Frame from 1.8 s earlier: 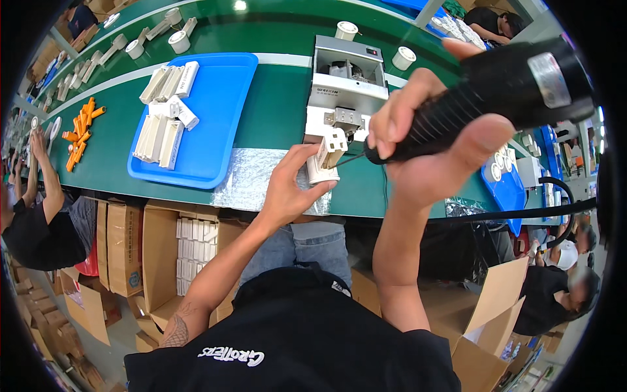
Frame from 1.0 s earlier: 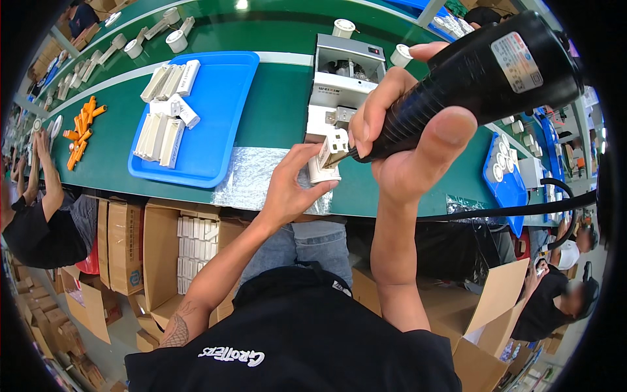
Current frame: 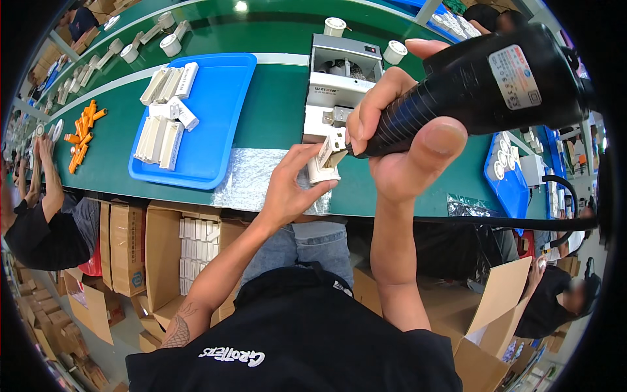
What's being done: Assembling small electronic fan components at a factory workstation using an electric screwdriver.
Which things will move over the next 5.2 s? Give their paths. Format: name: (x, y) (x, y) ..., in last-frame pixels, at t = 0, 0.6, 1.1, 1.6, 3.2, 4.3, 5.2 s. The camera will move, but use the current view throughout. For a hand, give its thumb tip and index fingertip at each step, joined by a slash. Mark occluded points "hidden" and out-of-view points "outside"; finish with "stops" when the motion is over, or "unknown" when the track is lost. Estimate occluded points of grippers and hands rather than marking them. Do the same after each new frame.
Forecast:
black electric screwdriver: (468, 93) (456, 77) (526, 123) (450, 35) hidden (483, 104) (471, 67)
left hand: (333, 184)/(328, 145) (330, 185)/(324, 148) (330, 183)/(321, 150) (328, 183)/(320, 150) (331, 182)/(325, 146) (331, 183)/(322, 148) (317, 174)/(303, 140)
right hand: (429, 138)/(407, 40) (414, 114)/(399, 44) (552, 171)/(464, 40) (441, 49)/(410, 11) unknown

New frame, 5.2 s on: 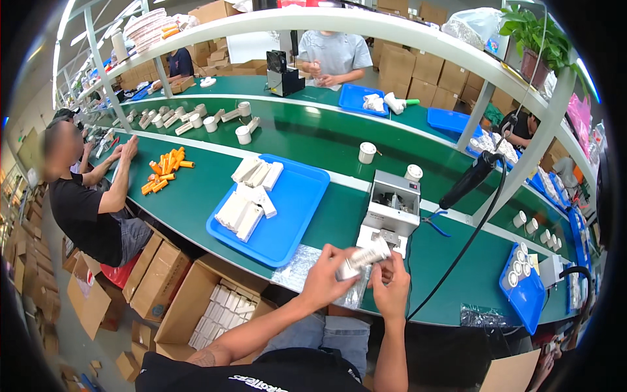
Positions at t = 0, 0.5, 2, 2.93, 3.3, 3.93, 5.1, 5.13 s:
white fan body with handle: (362, 259) (330, 171) (320, 150) stops
white round fan motor housing: (367, 153) (367, 153) (339, 249) (352, 279) (352, 279) hidden (352, 280) (352, 280)
white plastic fan handle: (265, 201) (265, 201) (265, 201) (264, 209) (334, 238) (414, 262) (369, 275) (367, 277)
left hand: (357, 276)/(353, 248) (330, 182)/(331, 170) (329, 263)/(336, 252) (264, 210)/(280, 200) (333, 234)/(338, 217) (371, 286)/(374, 281) (361, 295)/(363, 264) (361, 295)/(363, 265)
right hand: (373, 270)/(381, 258) (387, 281)/(390, 277) (397, 246)/(401, 239) (408, 270)/(406, 269) (367, 272)/(377, 254) (414, 263)/(422, 251) (366, 283)/(372, 261) (367, 284)/(371, 262)

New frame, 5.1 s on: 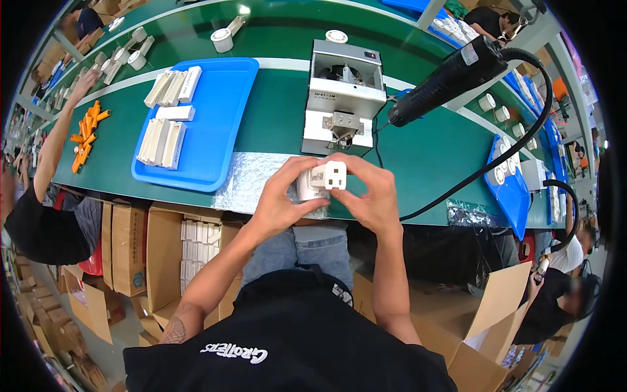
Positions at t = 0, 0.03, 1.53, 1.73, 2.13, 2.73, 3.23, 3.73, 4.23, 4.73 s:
black electric screwdriver: (447, 81) (447, 81) (454, 111) (473, 81) (399, 24) (464, 69) (424, 53) (440, 54) (476, 27) (441, 53)
white round fan motor housing: (310, 186) (309, 186) (315, 174) (319, 176) stops
white plastic fan handle: (330, 176) (329, 179) (330, 158) (331, 156) (324, 155) (328, 152) stops
left hand: (326, 204)/(320, 163) (325, 203)/(321, 164) (327, 191)/(322, 155) stops
right hand: (329, 189)/(330, 159) (329, 189)/(329, 160) (468, 130)/(423, 77) (479, 92)/(445, 44) (397, 7)/outside (464, 87)/(426, 18) (395, 81)/(386, 24) (438, 76)/(407, 12) (477, 22)/(486, 9) (451, 6)/outside

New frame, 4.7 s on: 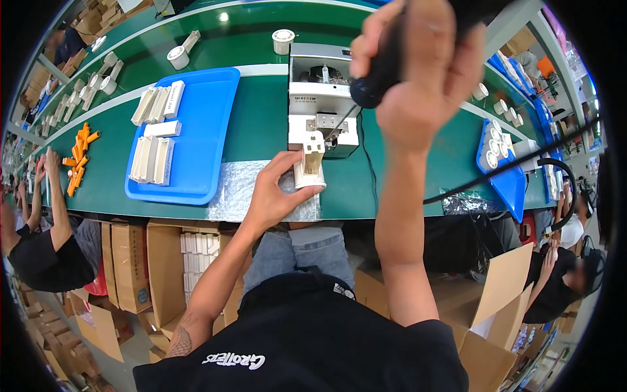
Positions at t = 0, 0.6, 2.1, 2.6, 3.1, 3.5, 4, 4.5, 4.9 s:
black electric screwdriver: (411, 44) (402, 47) (403, 61) (471, 79) (389, 34) (458, 75) (421, 65) (415, 63) (406, 62)
white plastic fan handle: (312, 153) (313, 153) (320, 157) (291, 157) (295, 161) (318, 156) stops
right hand: outside (387, 44)/(379, 14) (355, 85)/(360, 38) (469, 95)/(440, 25) (375, 18)/(377, 1) (464, 78)/(437, 19) (399, 94)/(384, 17) (387, 97)/(373, 18) (376, 102)/(362, 27)

